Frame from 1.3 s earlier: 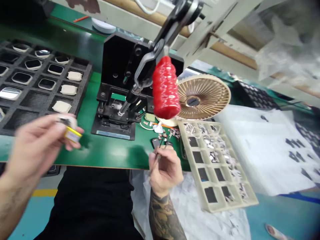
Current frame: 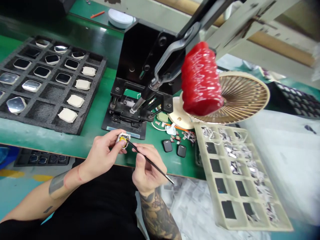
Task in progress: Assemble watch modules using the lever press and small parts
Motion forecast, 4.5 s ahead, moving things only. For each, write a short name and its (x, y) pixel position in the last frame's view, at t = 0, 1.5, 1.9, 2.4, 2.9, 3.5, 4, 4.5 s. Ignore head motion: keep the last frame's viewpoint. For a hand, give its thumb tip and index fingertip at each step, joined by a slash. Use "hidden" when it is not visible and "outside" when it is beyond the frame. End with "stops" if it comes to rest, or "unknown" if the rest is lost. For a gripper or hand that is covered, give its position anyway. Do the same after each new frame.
smartwatch module: (123, 140) (123, 141) (121, 138) (119, 139) (118, 141) (121, 144) (121, 143) (130, 148)
black tweezers: (150, 162) (148, 149) (155, 153) (163, 152) (170, 151) (155, 145) stops
left hand: (126, 141)/(127, 135) (127, 144)/(127, 133) (123, 141)/(119, 139) (122, 141)/(118, 138) (124, 145)/(120, 135) (126, 149)/(121, 135) (125, 148)/(119, 136) (130, 150)/(133, 149)
right hand: (138, 153)/(136, 149) (138, 147)/(136, 141) (150, 155)/(149, 148) (273, 227)/(249, 227) (173, 159)/(169, 151) (248, 154)/(235, 146) (244, 149)/(232, 143) (174, 164)/(173, 160)

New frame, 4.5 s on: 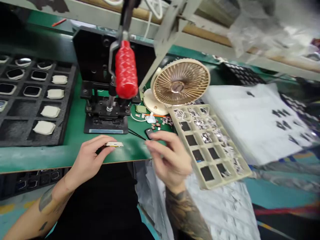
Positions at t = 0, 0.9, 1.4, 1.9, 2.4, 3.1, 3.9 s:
smartwatch module: (114, 144) (105, 143) (107, 143) (108, 142) (101, 136) (104, 140) (97, 134)
red-handled press lever: (126, 71) (126, 71) (126, 71) (126, 71) (126, 71) (126, 71) (145, 78)
cream watch cover: hidden hidden hidden (225, 227) (102, 134) (104, 138) (97, 133)
right hand: (153, 146)/(148, 143) (111, 162)/(109, 151) (212, 232)/(217, 224) (214, 220)/(213, 210) (106, 140)/(104, 130) (110, 140)/(108, 137) (110, 100)/(117, 92)

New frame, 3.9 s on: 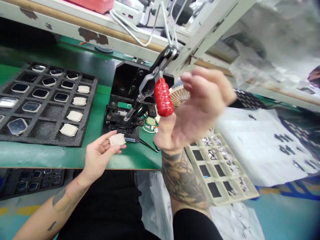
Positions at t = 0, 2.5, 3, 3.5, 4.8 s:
smartwatch module: (117, 141) (119, 123) hidden hidden hidden
smartwatch module: (61, 97) (61, 97) (81, 116) (108, 141) (122, 145)
black tweezers: (148, 145) (148, 145) (148, 145) (148, 136) (147, 153)
cream watch cover: (117, 139) (119, 123) hidden hidden hidden
left hand: (121, 143)/(117, 131) (42, 120)/(48, 115) unknown

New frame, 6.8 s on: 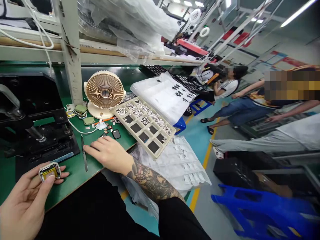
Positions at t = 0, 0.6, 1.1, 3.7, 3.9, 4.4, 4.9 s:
smartwatch module: (50, 173) (53, 173) (53, 173) hidden (56, 170) (49, 164) (52, 165)
cream watch cover: hidden hidden hidden hidden (168, 179) (61, 183) (59, 163)
right hand: (93, 151)/(86, 147) (141, 114)/(137, 112) (145, 112)/(140, 111) (166, 186)/(167, 179) (166, 184)/(163, 179) (75, 177)/(52, 182) (67, 167)/(50, 163)

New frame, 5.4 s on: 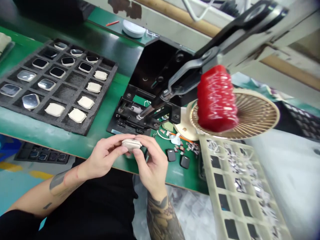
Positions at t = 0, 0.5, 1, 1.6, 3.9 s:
smartwatch module: hidden hidden (134, 121) (132, 126) (74, 95)
smartwatch module: (131, 145) (129, 140) (125, 148) (118, 132) hidden
smartwatch module: (85, 67) (85, 67) (85, 67) (85, 67) (116, 139)
black tweezers: (150, 150) (150, 150) (150, 150) hidden (177, 158)
cream watch cover: hidden hidden (134, 120) (132, 126) (74, 95)
cream watch cover: (131, 143) (129, 139) (126, 148) (118, 131) hidden
left hand: (128, 146)/(135, 136) (128, 142)/(132, 131) (129, 155)/(125, 144) (118, 138)/(121, 124) (123, 132)/(128, 130)
right hand: (136, 147)/(135, 140) (183, 145)/(198, 106) unknown

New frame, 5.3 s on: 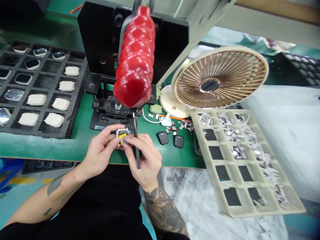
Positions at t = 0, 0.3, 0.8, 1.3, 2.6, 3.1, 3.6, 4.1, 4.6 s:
black tweezers: (137, 142) (140, 141) (171, 173) (155, 158) (152, 155) (151, 146) (156, 146) outside (152, 142)
left hand: (121, 137)/(124, 127) (121, 138)/(123, 129) (122, 135)/(124, 129) (128, 141)/(127, 128) (122, 138)/(127, 130) (122, 141)/(127, 132) (121, 137)/(123, 127) (125, 140)/(120, 125) (124, 140)/(122, 126)
right hand: (125, 145)/(122, 141) (126, 144)/(127, 139) (160, 165)/(160, 157) (142, 153)/(145, 148) (142, 151)/(141, 145) (142, 145)/(140, 142) (149, 143)/(148, 140) outside (154, 152)/(146, 142)

